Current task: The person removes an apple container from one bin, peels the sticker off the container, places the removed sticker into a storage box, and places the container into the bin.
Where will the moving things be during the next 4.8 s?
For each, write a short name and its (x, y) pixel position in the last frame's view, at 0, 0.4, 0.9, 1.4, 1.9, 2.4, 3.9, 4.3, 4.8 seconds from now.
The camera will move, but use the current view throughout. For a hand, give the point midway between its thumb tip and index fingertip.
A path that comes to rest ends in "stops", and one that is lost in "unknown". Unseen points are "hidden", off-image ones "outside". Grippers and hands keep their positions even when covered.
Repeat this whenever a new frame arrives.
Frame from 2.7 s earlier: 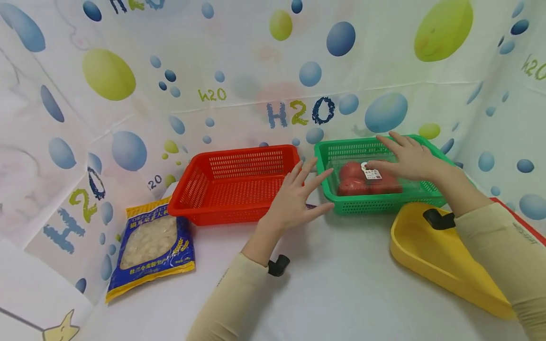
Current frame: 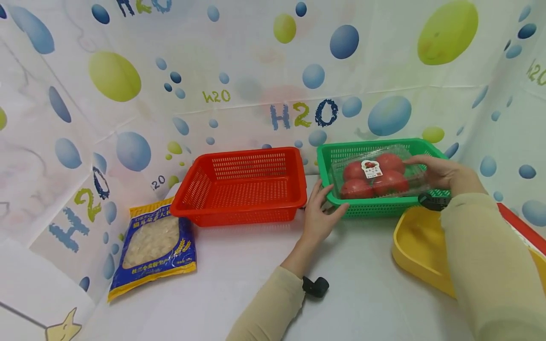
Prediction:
clear plastic container of red fruit: (375, 175) (379, 166) (378, 150) (339, 161) (306, 186) (299, 220) (305, 250) stops
white sticker with red fruit picture: (371, 169) (376, 155) (374, 138) (338, 146) (305, 173) (298, 207) (305, 238) stops
left hand: (333, 193) (332, 190) (325, 190) (274, 180) (242, 185) (237, 214) (253, 240) (249, 235) (262, 234)
right hand: (402, 158) (405, 149) (404, 130) (370, 140) (345, 163) (339, 199) (341, 234) (351, 214) (316, 211)

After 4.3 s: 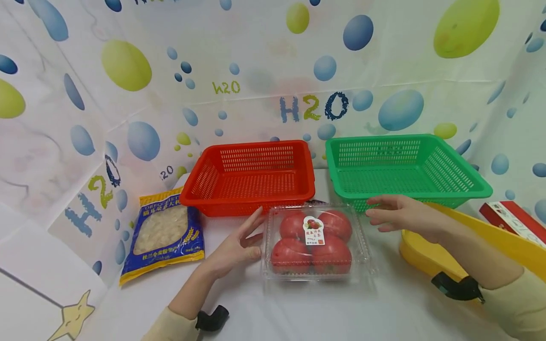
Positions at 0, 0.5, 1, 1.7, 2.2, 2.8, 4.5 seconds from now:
white sticker with red fruit picture: (313, 231) (313, 231) (313, 231) (314, 233) (314, 232) (330, 216) (421, 239)
left hand: (257, 227) (271, 225) (277, 230) unknown
right hand: (360, 209) (325, 205) (304, 220) (305, 225) (305, 223) (324, 209) (418, 232)

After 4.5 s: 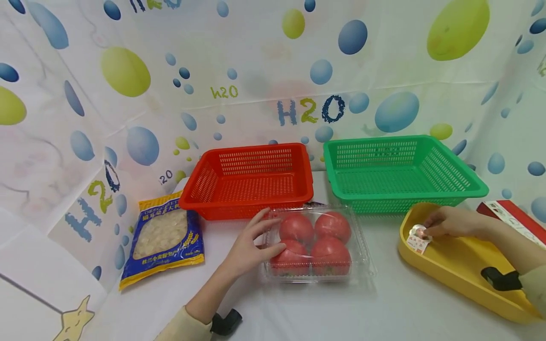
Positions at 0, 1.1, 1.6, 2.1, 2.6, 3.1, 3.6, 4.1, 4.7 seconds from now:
left hand: (276, 233) (268, 228) (260, 232) (261, 236) (261, 237) (260, 236) (261, 234) (260, 230) (259, 227)
right hand: (416, 232) (364, 211) (349, 219) (347, 229) (347, 229) (349, 228) (350, 226) (353, 221) (355, 219)

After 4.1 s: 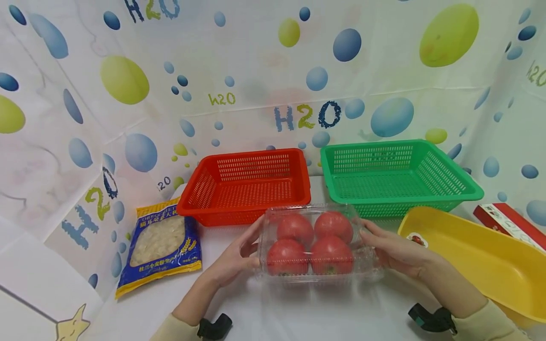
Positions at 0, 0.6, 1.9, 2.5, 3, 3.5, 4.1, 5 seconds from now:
clear plastic container of red fruit: (313, 242) (310, 241) (308, 234) (301, 213) (294, 193) (277, 171) (258, 160) (241, 152)
left hand: (258, 235) (257, 232) (251, 226) (242, 212) (224, 205) (223, 217) (218, 210) (215, 208)
right hand: (350, 225) (352, 223) (349, 215) (338, 194) (331, 174) (312, 155) (288, 142) (267, 135)

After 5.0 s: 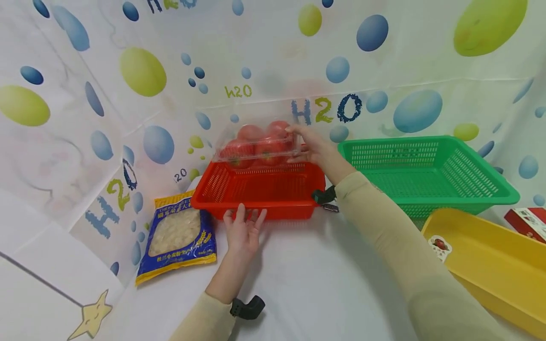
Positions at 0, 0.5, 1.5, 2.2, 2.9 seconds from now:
clear plastic container of red fruit: (257, 147) (251, 166) (250, 178) stops
right hand: (283, 129) (271, 152) (273, 166) (293, 148) unknown

